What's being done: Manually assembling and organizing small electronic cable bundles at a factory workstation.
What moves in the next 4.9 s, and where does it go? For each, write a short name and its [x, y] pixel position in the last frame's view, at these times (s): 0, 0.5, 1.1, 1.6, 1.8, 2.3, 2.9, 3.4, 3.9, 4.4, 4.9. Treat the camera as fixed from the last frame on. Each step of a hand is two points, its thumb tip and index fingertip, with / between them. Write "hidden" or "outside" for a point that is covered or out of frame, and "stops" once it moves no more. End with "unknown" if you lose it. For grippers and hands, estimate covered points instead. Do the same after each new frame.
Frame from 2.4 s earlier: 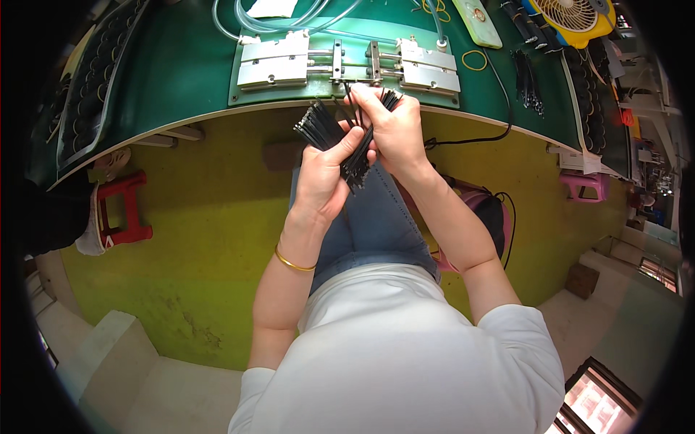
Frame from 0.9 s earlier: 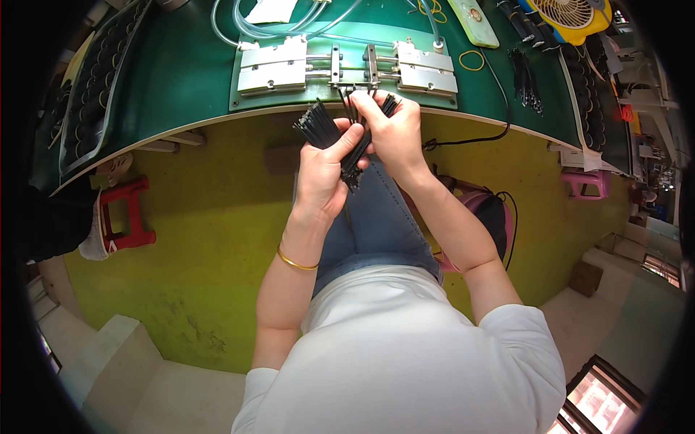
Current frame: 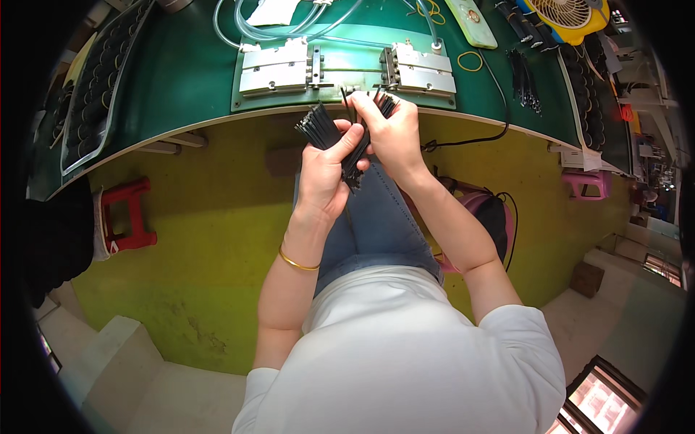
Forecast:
left hand: [356, 127]/[355, 128] [358, 127]/[356, 127] [362, 132]/[358, 130] [352, 136]/[356, 127] [352, 141]/[357, 132] [354, 139]/[357, 133] [354, 137]/[358, 132] [352, 136]/[355, 132] [353, 132]/[356, 130] stops

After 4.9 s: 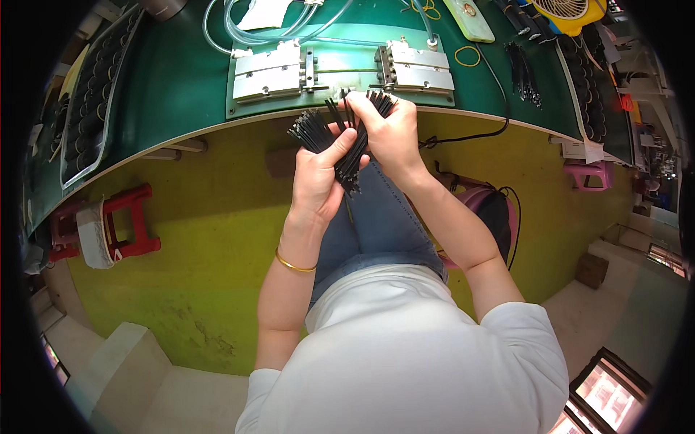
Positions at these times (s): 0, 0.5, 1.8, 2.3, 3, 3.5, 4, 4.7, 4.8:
bundle of short black cables: [318, 137] [320, 138] [305, 191] [278, 265] [246, 248] [322, 283] [361, 273] [310, 245] [312, 249]
bundle of short black cables: [364, 132] [364, 134] [363, 183] [348, 240] [268, 214] [373, 249] [400, 229] [406, 251] [407, 257]
left hand: [349, 130]/[351, 126] [349, 131]/[350, 127] [327, 174]/[333, 180] [284, 246]/[297, 243] [259, 226]/[274, 225] [348, 249]/[353, 261] [391, 236]/[376, 241] [352, 213]/[359, 202] [353, 219]/[361, 210]
right hand: [352, 97]/[345, 108] [351, 98]/[345, 111] [344, 155]/[346, 173] [321, 228]/[330, 235] [232, 213]/[249, 221] [333, 245]/[335, 249] [366, 218]/[363, 223] [368, 253]/[366, 253] [369, 256]/[368, 257]

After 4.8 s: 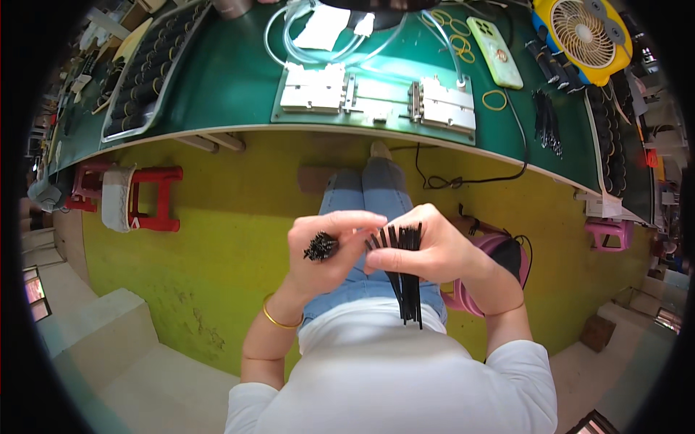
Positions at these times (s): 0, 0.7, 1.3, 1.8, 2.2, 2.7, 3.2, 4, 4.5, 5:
bundle of short black cables: [321, 246] [302, 233] [295, 243] [295, 250] [291, 235] [294, 226] [338, 235] [281, 262] stops
bundle of short black cables: [406, 270] [393, 267] [399, 274] [396, 276] [389, 271] [389, 270] [387, 272] [395, 288] [398, 293] [398, 293]
left hand: [364, 227]/[372, 220] [347, 244]/[343, 238] [352, 244]/[343, 240] [348, 248]/[339, 241] [351, 241]/[348, 228] [355, 240]/[354, 220] [362, 232]/[364, 228] [343, 248]/[330, 240] [346, 253]/[331, 246] [345, 254]/[330, 247]
right hand: [371, 261]/[371, 264] [358, 258]/[378, 265] [364, 258]/[370, 269] [361, 260]/[370, 273] [360, 259]/[372, 267] [356, 257]/[360, 262] [355, 257]/[354, 261] [367, 247]/[367, 276] [368, 248]/[370, 283] [365, 246]/[370, 284]

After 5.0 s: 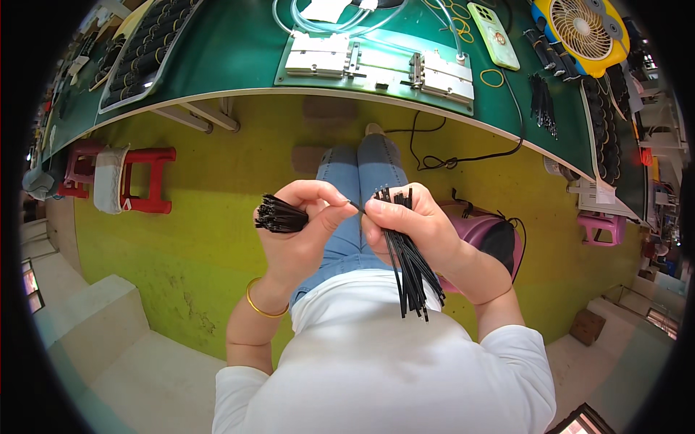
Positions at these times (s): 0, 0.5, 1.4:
bundle of short black cables: [282, 216] [287, 220] [358, 250]
bundle of short black cables: [403, 248] [404, 251] [528, 105]
left hand: [347, 211]/[332, 202] [350, 216]/[335, 208] [377, 251]/[380, 252]
right hand: [370, 198]/[373, 240] [371, 204]/[377, 242] [512, 75]/[533, 77]

